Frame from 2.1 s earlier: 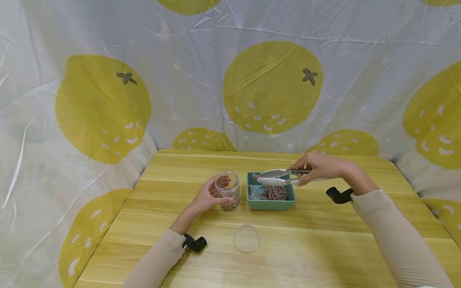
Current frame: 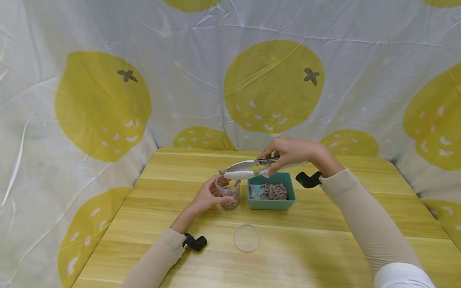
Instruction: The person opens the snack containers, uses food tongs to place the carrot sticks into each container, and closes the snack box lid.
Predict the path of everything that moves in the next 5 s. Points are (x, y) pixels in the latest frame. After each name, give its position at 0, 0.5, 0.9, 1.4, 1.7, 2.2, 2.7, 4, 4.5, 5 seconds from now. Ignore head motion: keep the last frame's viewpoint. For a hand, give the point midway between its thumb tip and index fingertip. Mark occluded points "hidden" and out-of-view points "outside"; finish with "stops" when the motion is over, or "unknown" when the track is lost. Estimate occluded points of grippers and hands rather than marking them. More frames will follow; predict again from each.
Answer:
metal food tongs: (260, 167) (256, 169) (253, 170) (252, 170) (255, 169) (266, 166) (274, 170) (270, 168) (282, 170) (293, 176)
bunch of carrot sticks: (223, 173) (223, 177) (222, 181) (224, 184) hidden hidden hidden hidden hidden hidden
right hand: (256, 169) (253, 172) (249, 172) (249, 173) (251, 172) (262, 168) (269, 171) (266, 169) (276, 171) (289, 178)

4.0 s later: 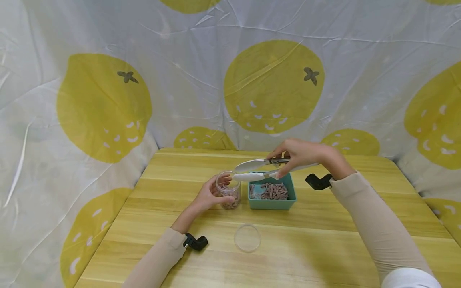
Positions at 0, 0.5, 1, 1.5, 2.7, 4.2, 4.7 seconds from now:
metal food tongs: (270, 168) (282, 169) (293, 175) (299, 178) (291, 187) (292, 183) (293, 181)
right hand: (266, 169) (276, 171) (289, 177) (294, 180) (287, 190) (288, 185) (289, 182)

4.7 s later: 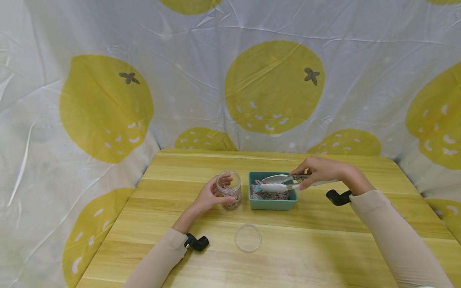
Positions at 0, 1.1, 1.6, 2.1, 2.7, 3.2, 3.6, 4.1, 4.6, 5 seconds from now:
metal food tongs: (293, 182) (294, 172) (290, 166) (275, 164) (262, 169) (257, 171) (257, 172) (274, 169) (292, 177) (296, 181)
bunch of carrot sticks: (259, 184) (258, 173) (252, 167) (237, 167) (225, 174) (224, 180) hidden hidden hidden hidden
right hand: (289, 183) (290, 174) (285, 167) (270, 166) (257, 170) (254, 174) (254, 174) (268, 170) (287, 178) (290, 182)

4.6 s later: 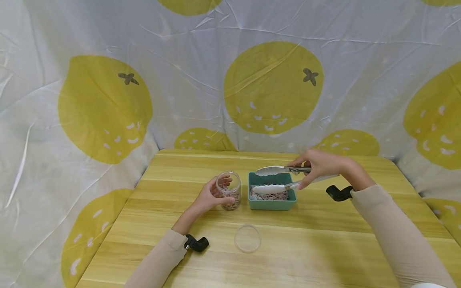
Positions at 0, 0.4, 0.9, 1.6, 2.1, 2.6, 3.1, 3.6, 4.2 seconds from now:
metal food tongs: (291, 177) (295, 181) (295, 182) (293, 185) (292, 187) (291, 188) (291, 187) (291, 186) (294, 181)
right hand: (286, 178) (290, 182) (290, 183) (289, 187) (288, 190) (288, 191) (288, 190) (288, 189) (291, 183)

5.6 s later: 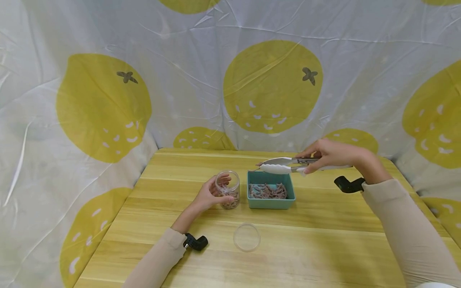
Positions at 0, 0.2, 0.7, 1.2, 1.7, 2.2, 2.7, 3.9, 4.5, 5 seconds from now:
metal food tongs: (298, 165) (298, 165) (292, 160) (271, 162) (264, 165) (260, 167) (257, 169) (269, 169) (296, 169) (320, 173)
bunch of carrot sticks: (260, 166) (259, 166) (250, 160) (231, 165) (228, 170) (225, 174) (224, 178) hidden hidden hidden
right hand: (295, 166) (294, 166) (288, 161) (266, 163) (260, 167) (256, 169) (254, 172) (263, 169) (290, 167) (315, 171)

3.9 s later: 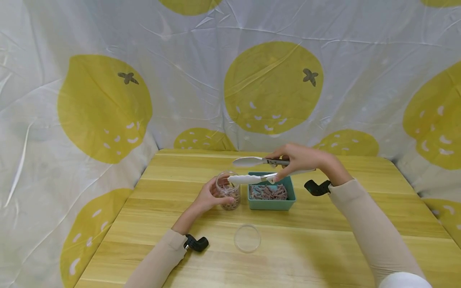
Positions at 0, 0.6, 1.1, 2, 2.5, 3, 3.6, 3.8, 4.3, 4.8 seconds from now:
metal food tongs: (269, 170) (296, 169) (321, 174) (339, 195) (341, 202) (341, 204) (342, 206) stops
right hand: (264, 169) (291, 168) (315, 172) (336, 192) (335, 198) (336, 200) (339, 202) (339, 204) (340, 206) (336, 193)

